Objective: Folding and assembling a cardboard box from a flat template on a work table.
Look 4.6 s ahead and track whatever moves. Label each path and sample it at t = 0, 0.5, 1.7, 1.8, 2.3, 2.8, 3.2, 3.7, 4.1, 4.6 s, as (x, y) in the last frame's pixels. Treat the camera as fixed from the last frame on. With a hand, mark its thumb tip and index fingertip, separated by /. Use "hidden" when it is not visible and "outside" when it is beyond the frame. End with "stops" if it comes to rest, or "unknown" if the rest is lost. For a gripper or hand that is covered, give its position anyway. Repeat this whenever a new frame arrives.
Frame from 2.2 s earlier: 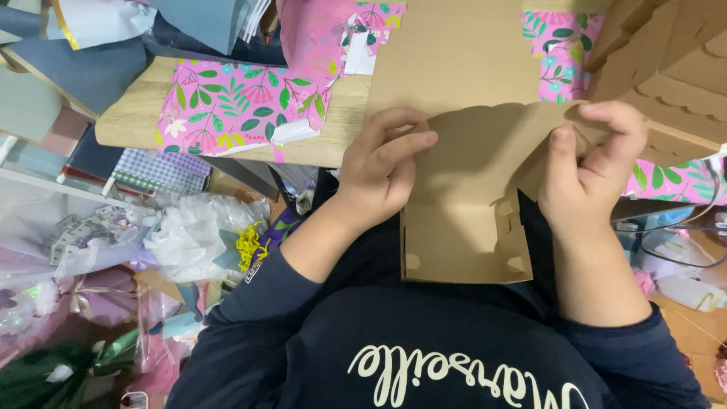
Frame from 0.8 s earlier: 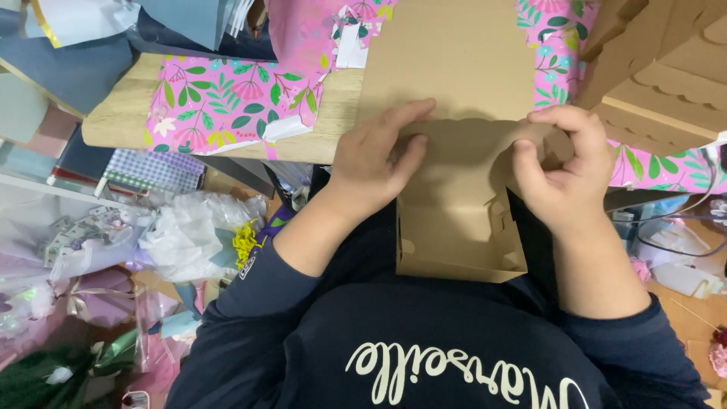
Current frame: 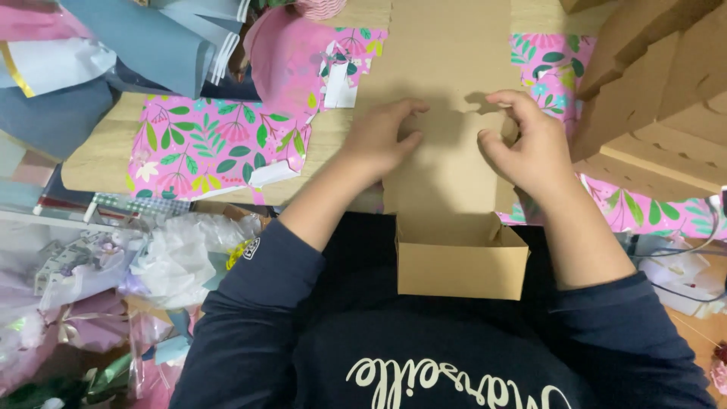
left hand: (416, 132)/(426, 108) (416, 137)/(422, 129) (414, 155)/(420, 145) (404, 147)/(418, 138) (377, 141)/(389, 129) (376, 146)/(412, 139) (396, 171)/(416, 152) (421, 175)/(434, 144) (405, 184)/(420, 145) (380, 151)/(380, 148)
right hand: (488, 137)/(493, 103) (475, 147)/(479, 138) (473, 155)/(452, 135) (475, 146)/(461, 126) (515, 141)/(490, 129) (502, 146)/(494, 161) (490, 169)/(478, 142) (461, 187)/(445, 144) (480, 179)/(473, 140) (499, 159)/(517, 129)

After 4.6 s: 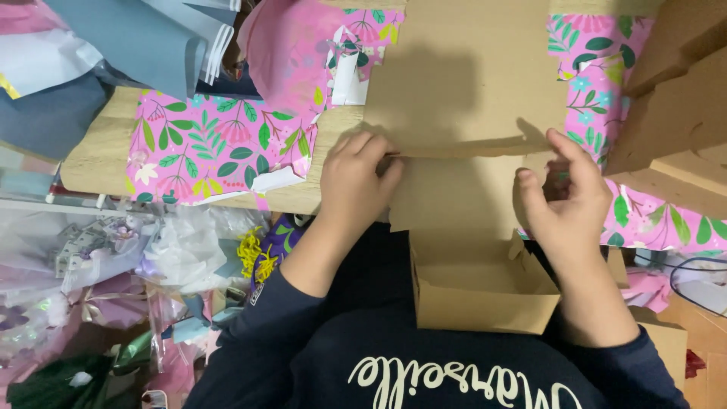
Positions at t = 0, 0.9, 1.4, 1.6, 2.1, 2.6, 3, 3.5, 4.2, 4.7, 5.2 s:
brown cardboard box with scalloped lid: (475, 239) (466, 222) (467, 210) (468, 214) (467, 214) (468, 221) stops
left hand: (393, 159)/(393, 156) (385, 135)/(371, 129) (368, 134)/(380, 130) (380, 139)/(372, 134) (366, 135)/(375, 135) (375, 147)/(376, 147) (373, 144)/(385, 134) (382, 142)/(377, 140) (376, 143)/(376, 134) (397, 159)/(399, 132) (396, 152)/(392, 131)
right hand: (528, 170)/(552, 136) (561, 145)/(581, 113) (515, 132)/(522, 113) (507, 137)/(498, 125) (505, 128)/(511, 126) (515, 137)/(496, 126) (509, 129)/(504, 122) (484, 145)/(489, 112) (492, 146)/(482, 114) (493, 144)/(485, 113) (518, 137)/(513, 125)

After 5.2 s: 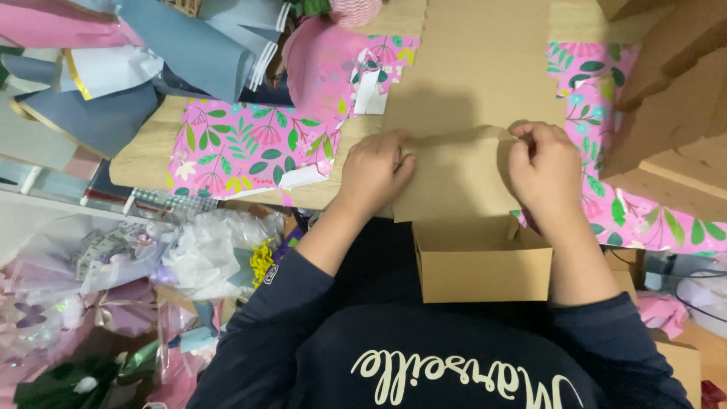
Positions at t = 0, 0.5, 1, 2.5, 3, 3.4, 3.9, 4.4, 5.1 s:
brown cardboard box with scalloped lid: (473, 220) (453, 223) (470, 126) (449, 108) (450, 102) (444, 112) (436, 125) (439, 131) (446, 132)
left hand: (409, 157)/(406, 138) (390, 146)/(392, 135) (435, 171)/(362, 123) (465, 163)/(455, 167) (474, 156)/(474, 151) (477, 167)/(476, 163) (485, 183)/(483, 172) (474, 191)/(468, 184) (490, 195)/(482, 180)
right hand: (520, 144)/(515, 134) (551, 163)/(554, 159) (509, 190)/(505, 191) (505, 153)/(497, 159) (501, 147)/(499, 154) (510, 167)/(508, 168) (500, 190)/(503, 184) (502, 190)/(507, 191) (511, 180)/(512, 189)

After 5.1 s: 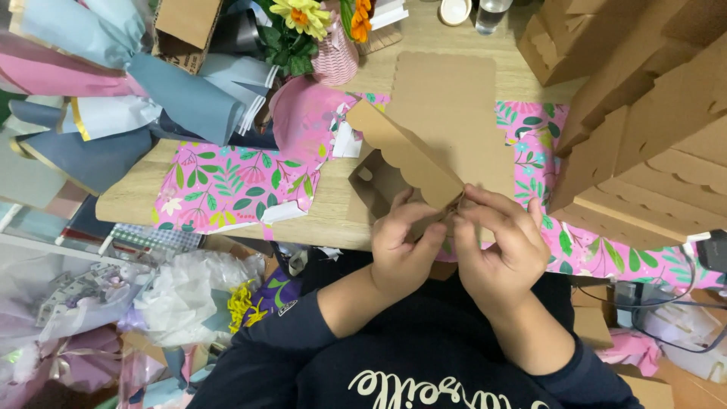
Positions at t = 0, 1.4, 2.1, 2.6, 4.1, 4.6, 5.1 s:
brown cardboard box with scalloped lid: (404, 168) (426, 168) (457, 193) (472, 194) (474, 191) (469, 191) (464, 191)
left hand: (444, 222)/(437, 208) (459, 251)/(458, 199) (402, 184)/(404, 175) (422, 219)/(422, 202) (442, 224)/(443, 220) (437, 228)/(438, 219) (440, 236)/(437, 230)
right hand: (460, 208)/(460, 215) (482, 196)/(488, 165) (519, 168)/(551, 116) (442, 223)/(455, 216) (457, 222)/(456, 231) (453, 221)/(459, 220) (454, 221)/(456, 232)

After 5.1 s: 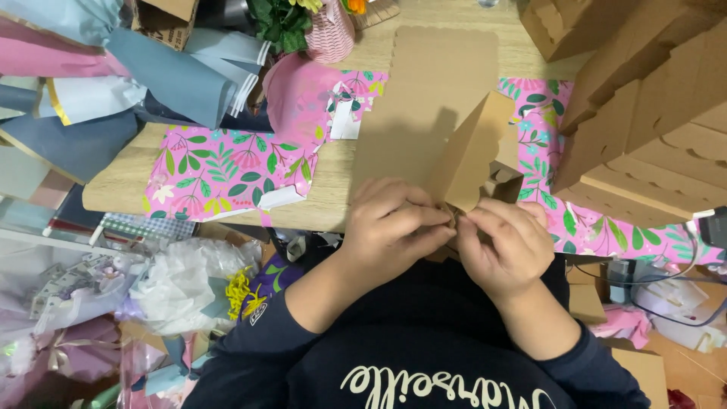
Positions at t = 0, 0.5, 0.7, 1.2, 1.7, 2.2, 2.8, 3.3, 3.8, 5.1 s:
brown cardboard box with scalloped lid: (477, 173) (475, 174) (478, 176) (476, 183) (475, 177) (477, 98) (431, 107) (431, 103) (431, 108) (435, 112)
left hand: (453, 220)/(450, 214) (454, 219)/(448, 213) (449, 219)/(449, 215) (455, 232)/(449, 220) (444, 219)/(418, 200) (398, 185)/(386, 167) (399, 192)/(385, 184) (392, 185)/(383, 184) (393, 186)/(384, 184) (396, 191)/(390, 190)
right hand: (464, 205)/(467, 215) (466, 211)/(465, 218) (468, 219)/(464, 219) (456, 228)/(461, 213) (438, 210)/(442, 202) (410, 162)/(416, 161) (398, 182)/(398, 186) (394, 169)/(391, 169) (402, 182)/(400, 180) (406, 187)/(408, 189)

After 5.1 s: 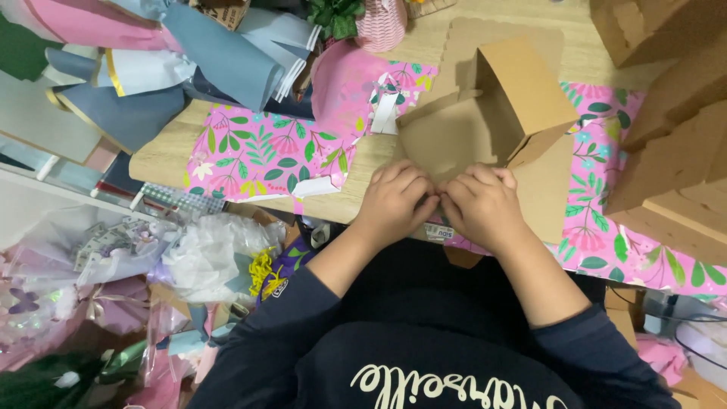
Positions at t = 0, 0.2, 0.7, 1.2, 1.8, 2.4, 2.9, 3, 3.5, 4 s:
brown cardboard box with scalloped lid: (488, 116) (490, 119) (489, 116) (488, 121) (509, 185) (504, 169) (501, 175) (501, 178) (482, 173) (491, 173)
left hand: (435, 195)/(429, 193) (437, 197)/(429, 193) (434, 193)/(432, 193) (435, 203)/(435, 179) (442, 198)/(423, 178) (453, 174)/(447, 165) (454, 191)/(442, 145) (458, 184)/(441, 136) (441, 168)/(425, 135) (439, 184)/(425, 156)
right hand: (446, 191)/(448, 195) (450, 194)/(449, 196) (451, 191)/(447, 194) (462, 194)/(455, 195) (613, 212)/(588, 167) (560, 161)/(559, 164) (561, 174)/(551, 172) (556, 171)/(547, 162) (558, 189)/(549, 178) (514, 243)/(547, 229)

